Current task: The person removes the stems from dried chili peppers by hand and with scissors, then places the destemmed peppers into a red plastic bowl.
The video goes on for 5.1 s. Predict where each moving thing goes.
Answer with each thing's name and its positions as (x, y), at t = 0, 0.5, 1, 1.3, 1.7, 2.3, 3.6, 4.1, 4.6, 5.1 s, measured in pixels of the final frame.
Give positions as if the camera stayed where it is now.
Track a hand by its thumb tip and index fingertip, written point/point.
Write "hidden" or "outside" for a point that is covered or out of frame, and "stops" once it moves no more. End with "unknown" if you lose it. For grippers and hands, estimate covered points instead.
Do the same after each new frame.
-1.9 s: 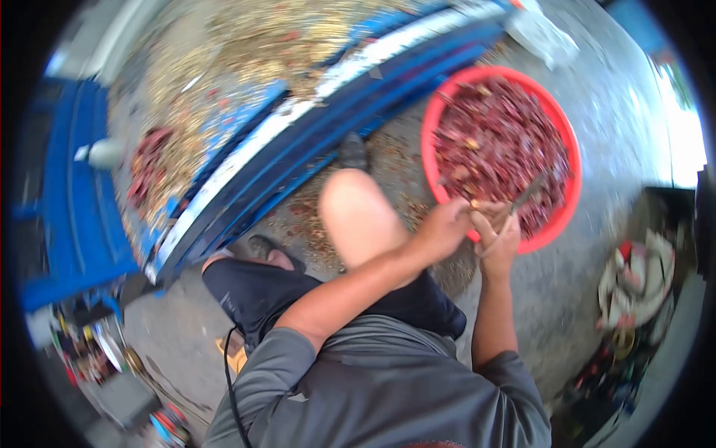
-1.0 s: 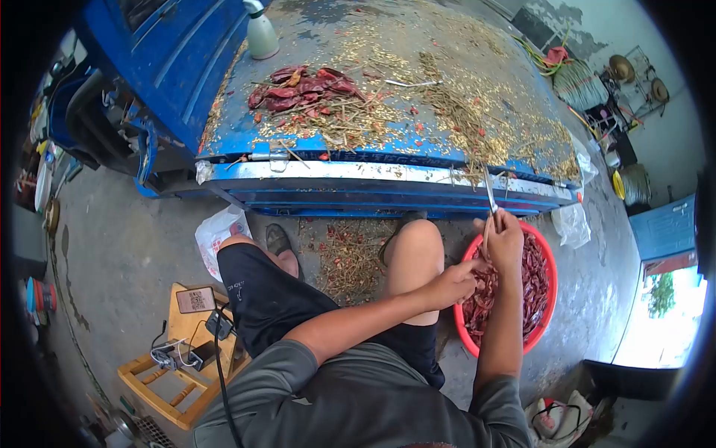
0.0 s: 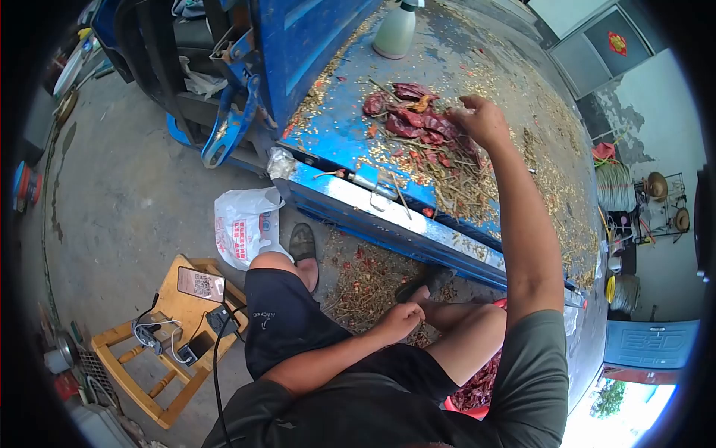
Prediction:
dried red chili pepper: hidden (474, 143) (508, 210) (382, 342) (394, 324) (399, 332) (431, 321) (440, 320) (433, 312) (421, 310)
left hand: (419, 316)/(421, 320) (414, 311)/(418, 314) (406, 310)/(409, 313) (404, 309)/(407, 312) (395, 308)/(398, 316) (399, 318)/(398, 329) (430, 317)/(428, 323) (436, 320)/(436, 325) (429, 314)/(429, 318) (415, 314)/(418, 319)
right hand: (458, 110)/(465, 100) (473, 124)/(479, 119) (531, 201)/(521, 198) (400, 338)/(396, 331) (395, 324)/(395, 318) (407, 319)/(403, 322) (443, 308)/(437, 307) (451, 311)/(448, 317) (446, 301)/(444, 300) (426, 307)/(424, 310)

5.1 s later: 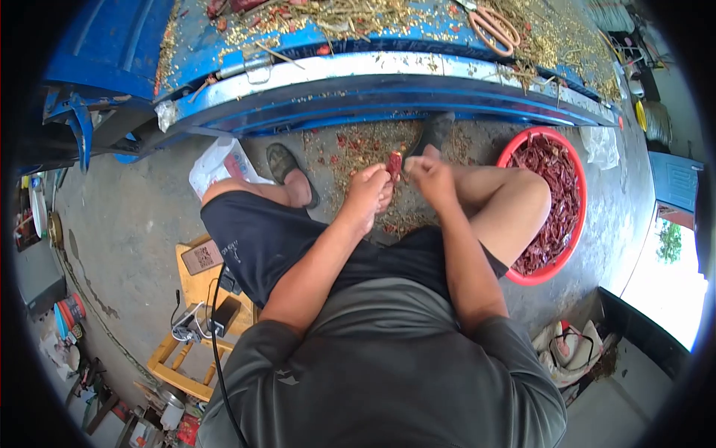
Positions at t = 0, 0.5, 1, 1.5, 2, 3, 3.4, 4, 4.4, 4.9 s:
dried red chili pepper: (394, 168) (415, 182) hidden hidden hidden hidden hidden hidden hidden hidden
dried red chili pepper: outside outside outside outside (448, 69) (385, 189) (396, 180) (400, 186) (399, 179) (394, 179)
left hand: (389, 176)/(395, 180) (401, 180)/(409, 185) (404, 189)/(411, 190) (377, 181)/(385, 182) (385, 185)/(393, 186) (376, 178)/(387, 183) (389, 175)/(394, 176) (394, 179)/(397, 177) (396, 180)/(399, 182) (389, 180)/(392, 185)
right hand: (414, 163)/(415, 167) (427, 164)/(427, 159) (572, 167)/(583, 157) outside (452, 36)/(452, 33) (380, 197)/(382, 186) (389, 179)/(386, 175) (397, 174)/(392, 178) (397, 173)/(395, 174) (389, 175)/(388, 175)

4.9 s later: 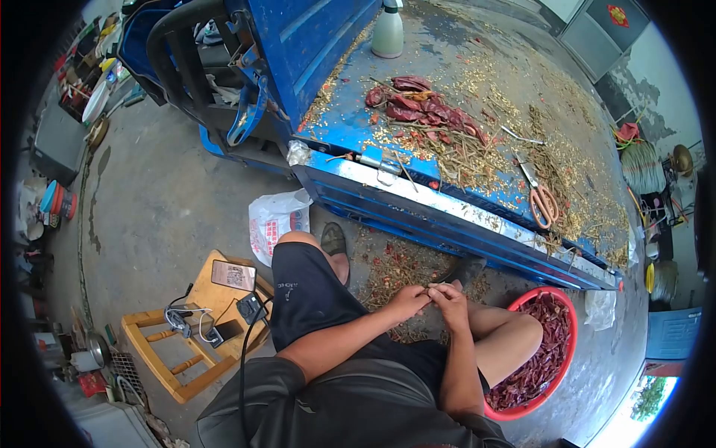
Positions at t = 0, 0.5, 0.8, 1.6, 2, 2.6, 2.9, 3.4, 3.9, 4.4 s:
dried red chili pepper: hidden hidden hidden hidden hidden (460, 120) (442, 105) (476, 108) (391, 328) (417, 310)
right hand: (432, 291)/(431, 291) (449, 285)/(445, 289) (455, 283)/(454, 288) (438, 294)/(438, 290) (570, 322)/(574, 314) (511, 187)/(514, 181) (453, 113)/(463, 122) (505, 126)/(505, 125) (409, 322)/(409, 315) (422, 296)/(424, 293)

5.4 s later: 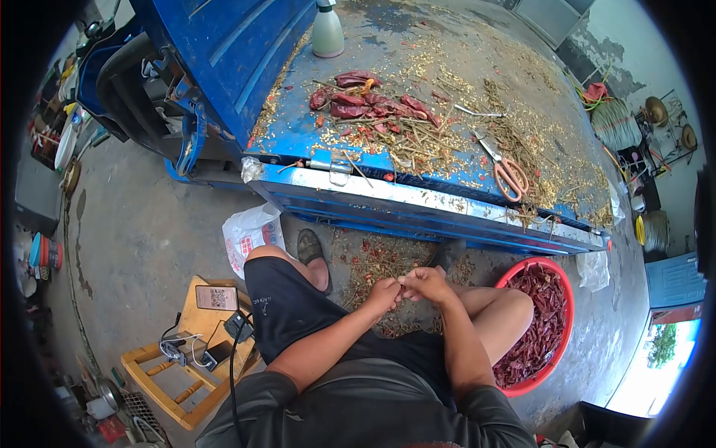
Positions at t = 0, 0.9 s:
right hand: (401, 281)/(405, 286) (419, 261)/(421, 270)

